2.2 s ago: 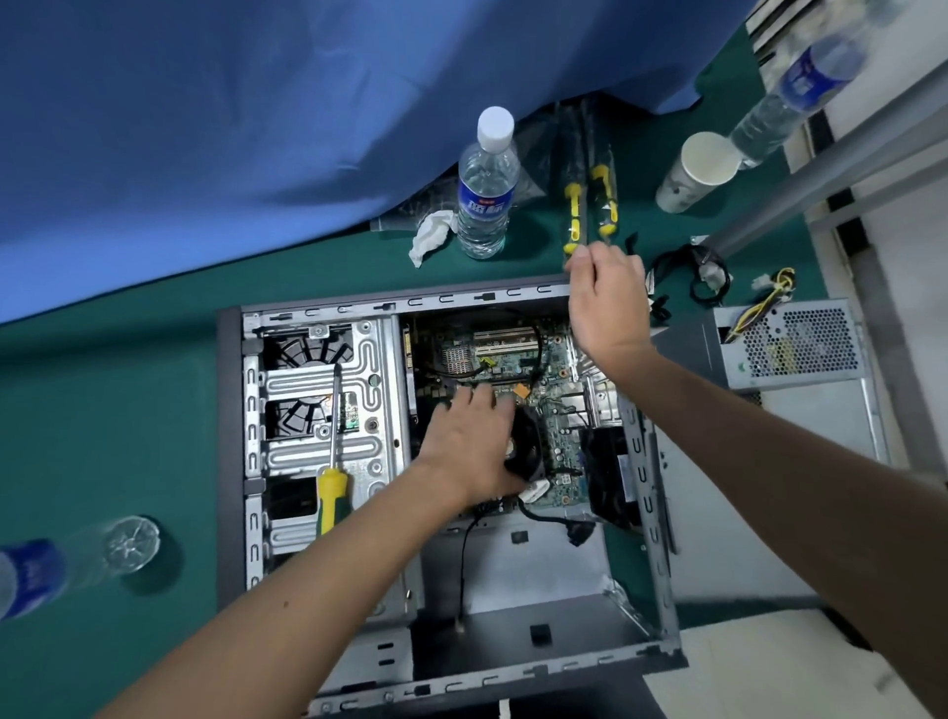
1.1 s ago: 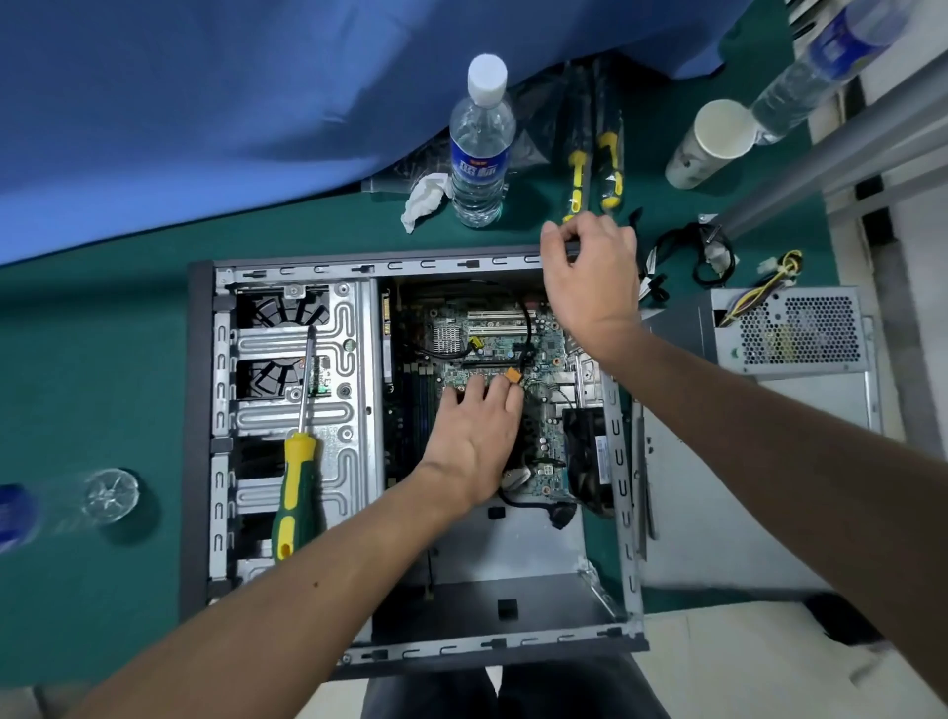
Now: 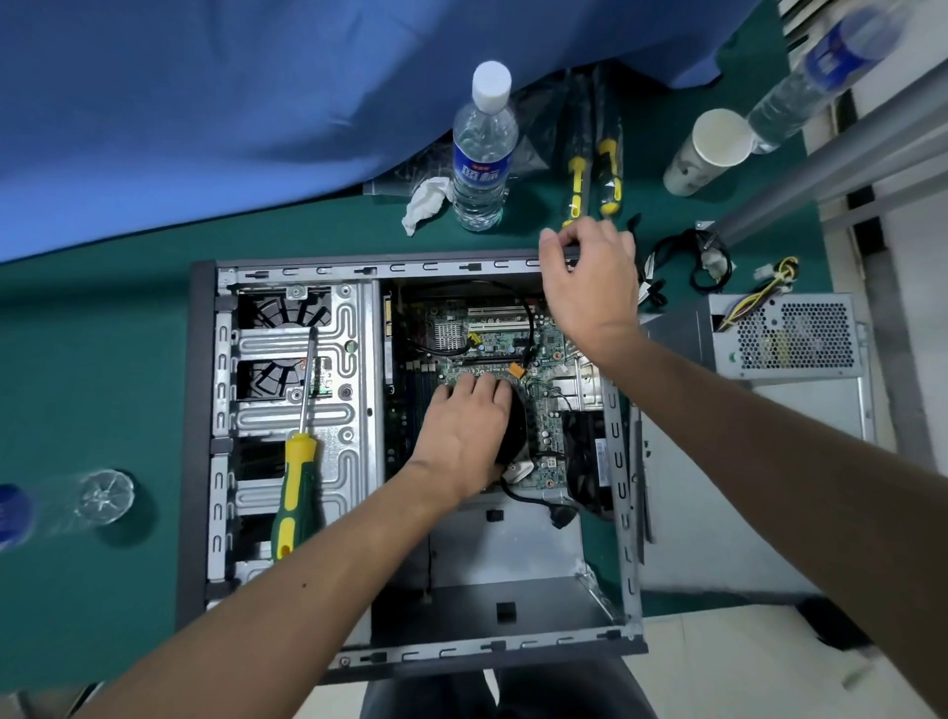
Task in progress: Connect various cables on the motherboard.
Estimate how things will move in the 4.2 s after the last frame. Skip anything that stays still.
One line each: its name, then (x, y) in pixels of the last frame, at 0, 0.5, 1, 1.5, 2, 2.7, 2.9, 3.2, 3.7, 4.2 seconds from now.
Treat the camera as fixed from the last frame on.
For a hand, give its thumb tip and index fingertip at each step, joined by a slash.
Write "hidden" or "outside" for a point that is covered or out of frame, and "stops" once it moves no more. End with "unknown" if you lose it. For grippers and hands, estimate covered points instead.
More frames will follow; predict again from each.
black cable with orange connector: (530, 319) (530, 319) (530, 319) (529, 312) (525, 308) (507, 272) stops
left hand: (498, 457)/(499, 376) (489, 455)/(498, 376) (451, 387)/(469, 339) (519, 352)/(514, 337) (538, 349)/(529, 335) (493, 493)/(531, 440) (518, 520)/(533, 505) (515, 515)/(520, 507) (521, 488)/(514, 491) (538, 488)/(531, 488)

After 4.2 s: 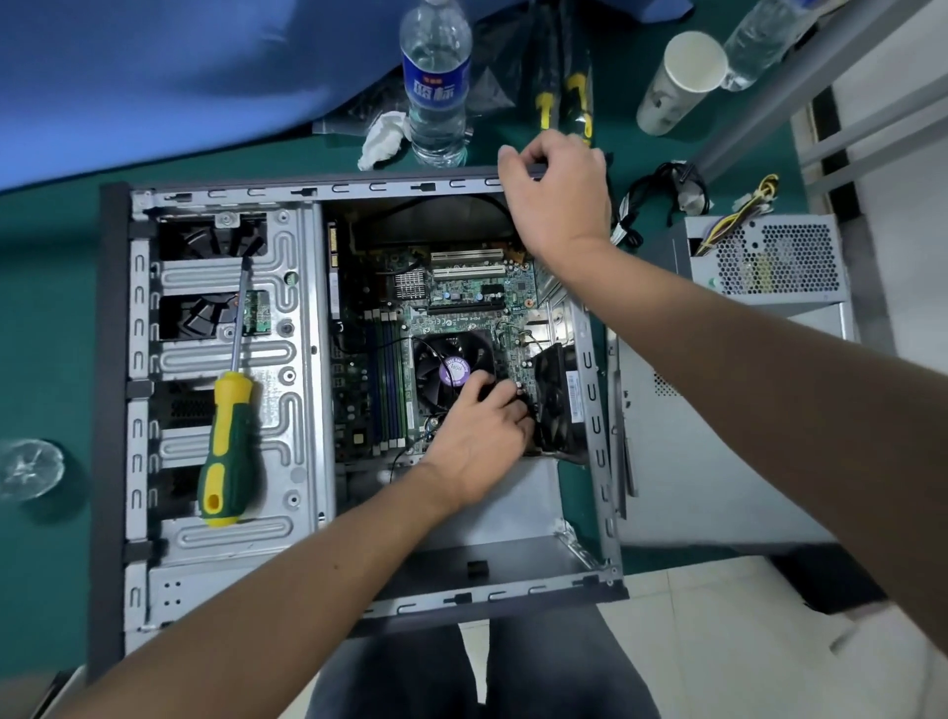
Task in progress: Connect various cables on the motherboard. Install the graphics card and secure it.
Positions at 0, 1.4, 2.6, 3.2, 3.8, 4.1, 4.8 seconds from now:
yellow and green screwdriver: (233, 388) (240, 361) (662, 401) (642, 393) stops
left hand: (512, 445)/(504, 445) (244, 414)/(248, 352) (522, 433)/(506, 425) (555, 435)/(500, 435) (544, 419)/(504, 432) (551, 424)/(521, 444) (542, 413)/(517, 437)
right hand: (508, 144)/(519, 174) (550, 238)/(557, 194) (647, 410)/(653, 418) (643, 400)/(646, 393) stops

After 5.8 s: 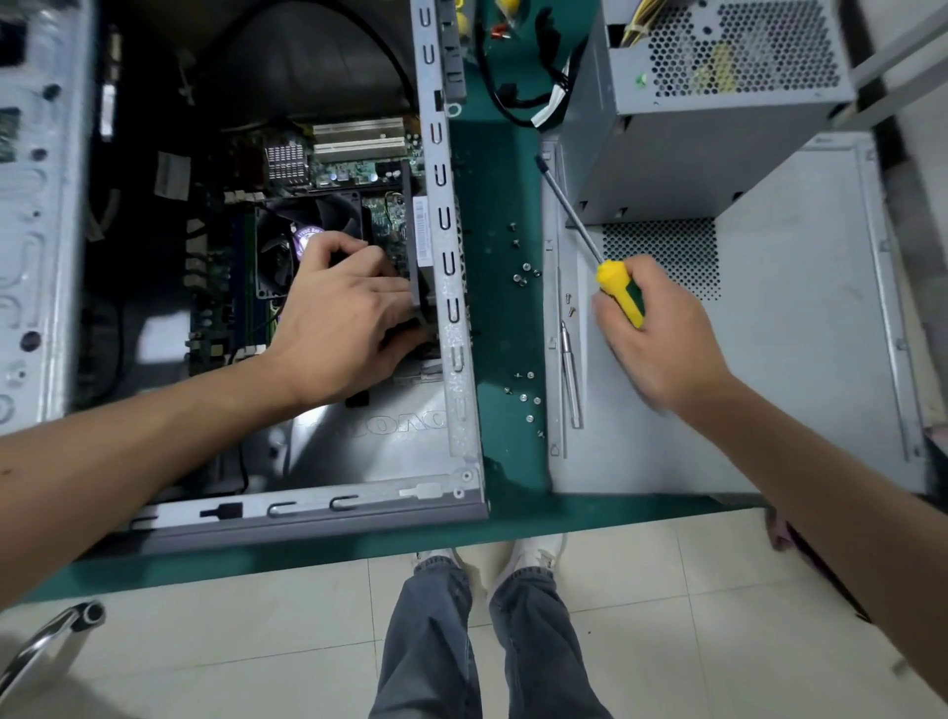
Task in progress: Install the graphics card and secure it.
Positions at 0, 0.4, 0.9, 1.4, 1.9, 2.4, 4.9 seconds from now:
yellow and green screwdriver: (612, 276) (600, 283) (607, 284) (608, 308) (571, 294) (544, 282) (547, 284)
left hand: (424, 298)/(389, 322) (426, 301)/(389, 324) (425, 303)/(388, 325) (421, 294)/(393, 325) (422, 308)/(393, 325) (429, 317)/(387, 333) (425, 284)/(394, 315)
right hand: (600, 295)/(617, 307) (576, 305)/(587, 310) (585, 299)/(596, 317) (580, 322)/(587, 338) (547, 307)/(552, 326) (522, 297)/(528, 314) (521, 317)/(516, 296)

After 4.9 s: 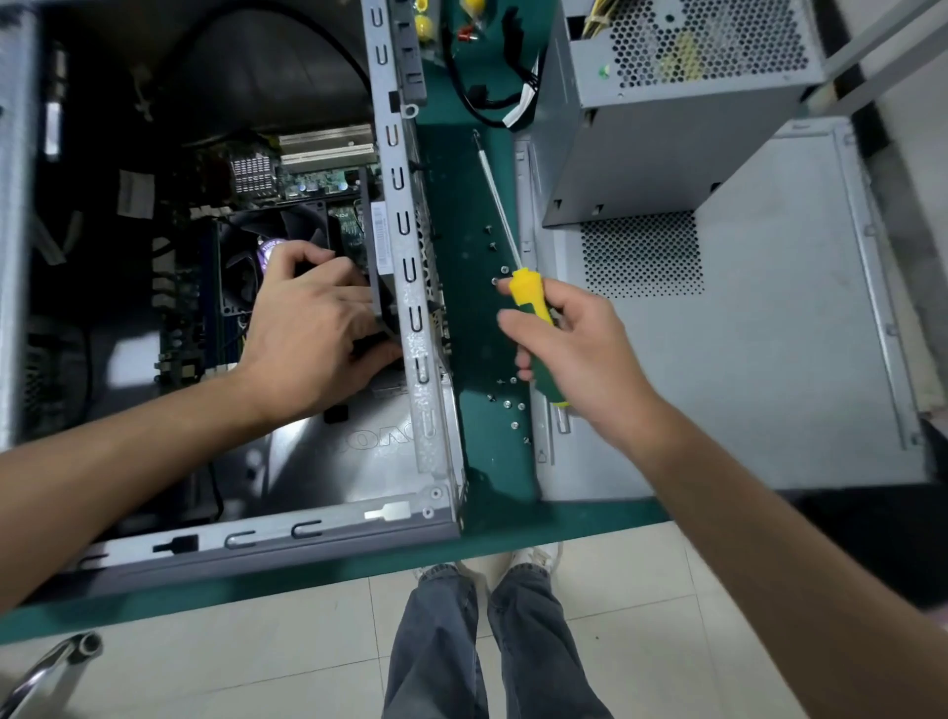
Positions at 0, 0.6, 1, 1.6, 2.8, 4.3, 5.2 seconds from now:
yellow and green screwdriver: (526, 286) (575, 305) (582, 322) (580, 329) (581, 322) (584, 314) (582, 291)
right hand: (501, 321)/(495, 300) (596, 300)/(583, 293) (603, 313)/(588, 310) (603, 320)/(587, 316) (603, 312)/(588, 313) (612, 317)/(592, 293) (632, 266)/(644, 260)

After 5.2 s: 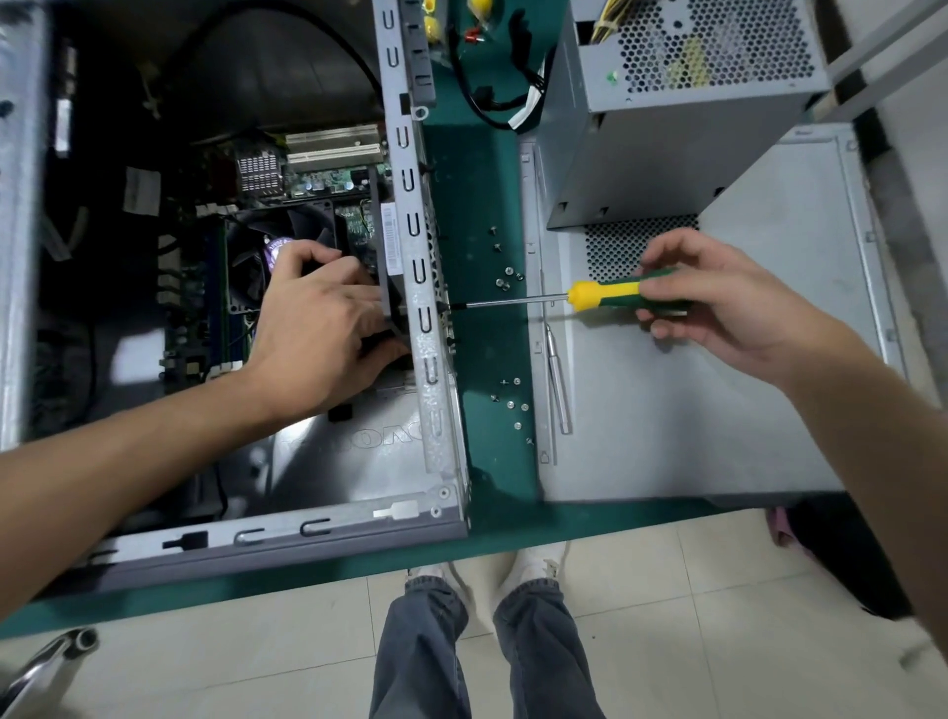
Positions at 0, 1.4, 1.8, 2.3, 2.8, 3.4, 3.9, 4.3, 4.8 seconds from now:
left hand: (401, 299)/(371, 330) (400, 299)/(374, 332) (406, 319)/(377, 340) (402, 314)/(372, 336) (403, 313)/(371, 335) (401, 306)/(377, 335) stops
right hand: (634, 272)/(645, 266) (645, 259)/(656, 282) (645, 252)/(651, 286) (646, 255)/(651, 270) (642, 252)/(645, 273) (645, 244)/(653, 284) (645, 268)/(649, 270) (648, 264)/(654, 277) (640, 261)/(640, 283)

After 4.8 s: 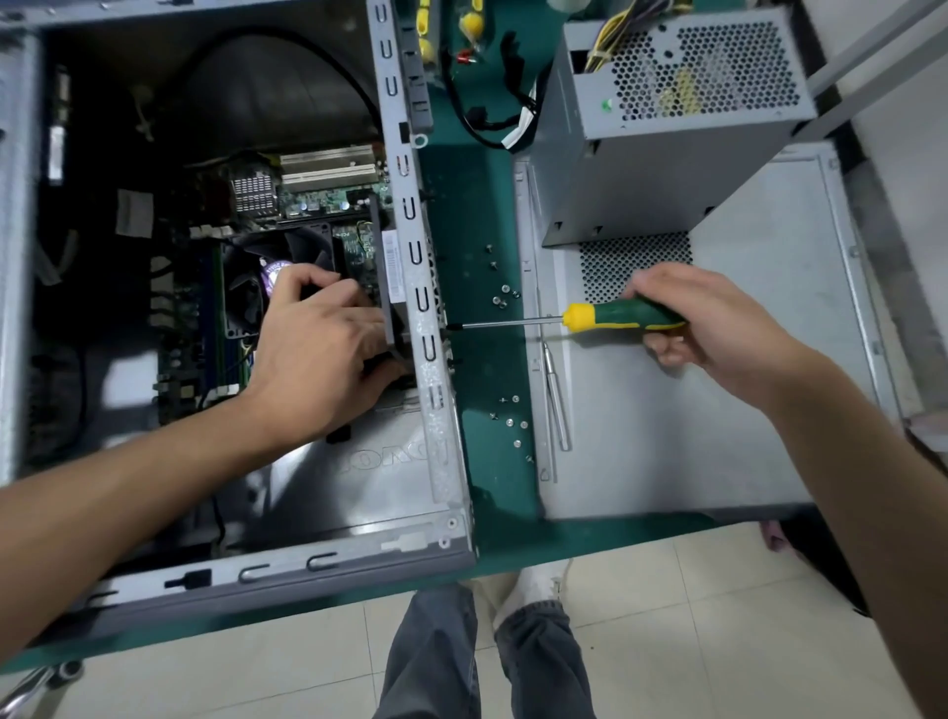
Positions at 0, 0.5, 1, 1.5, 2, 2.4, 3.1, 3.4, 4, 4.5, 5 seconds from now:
yellow and green screwdriver: (578, 317) (576, 312) (574, 312) (576, 309) (574, 311) (573, 312) (575, 314) (573, 311) (579, 318) (607, 291) (554, 286)
left hand: (397, 325)/(360, 355) (395, 325)/(357, 355) (399, 322)/(361, 353) (401, 323)/(363, 348) (405, 318)/(369, 349) (406, 318)/(366, 349) (397, 323)/(366, 348) (397, 328)/(365, 349) (395, 332)/(365, 355) (403, 338)/(384, 359) (405, 339)/(383, 357)
right hand: (633, 278)/(633, 298) (632, 274)/(639, 289) (632, 263)/(632, 290) (631, 274)/(639, 289) (627, 260)/(628, 296) (628, 272)/(635, 289) (631, 271)/(635, 304) (634, 274)/(632, 295) (634, 274)/(628, 312) (587, 343)/(582, 338) (546, 306)/(561, 321)

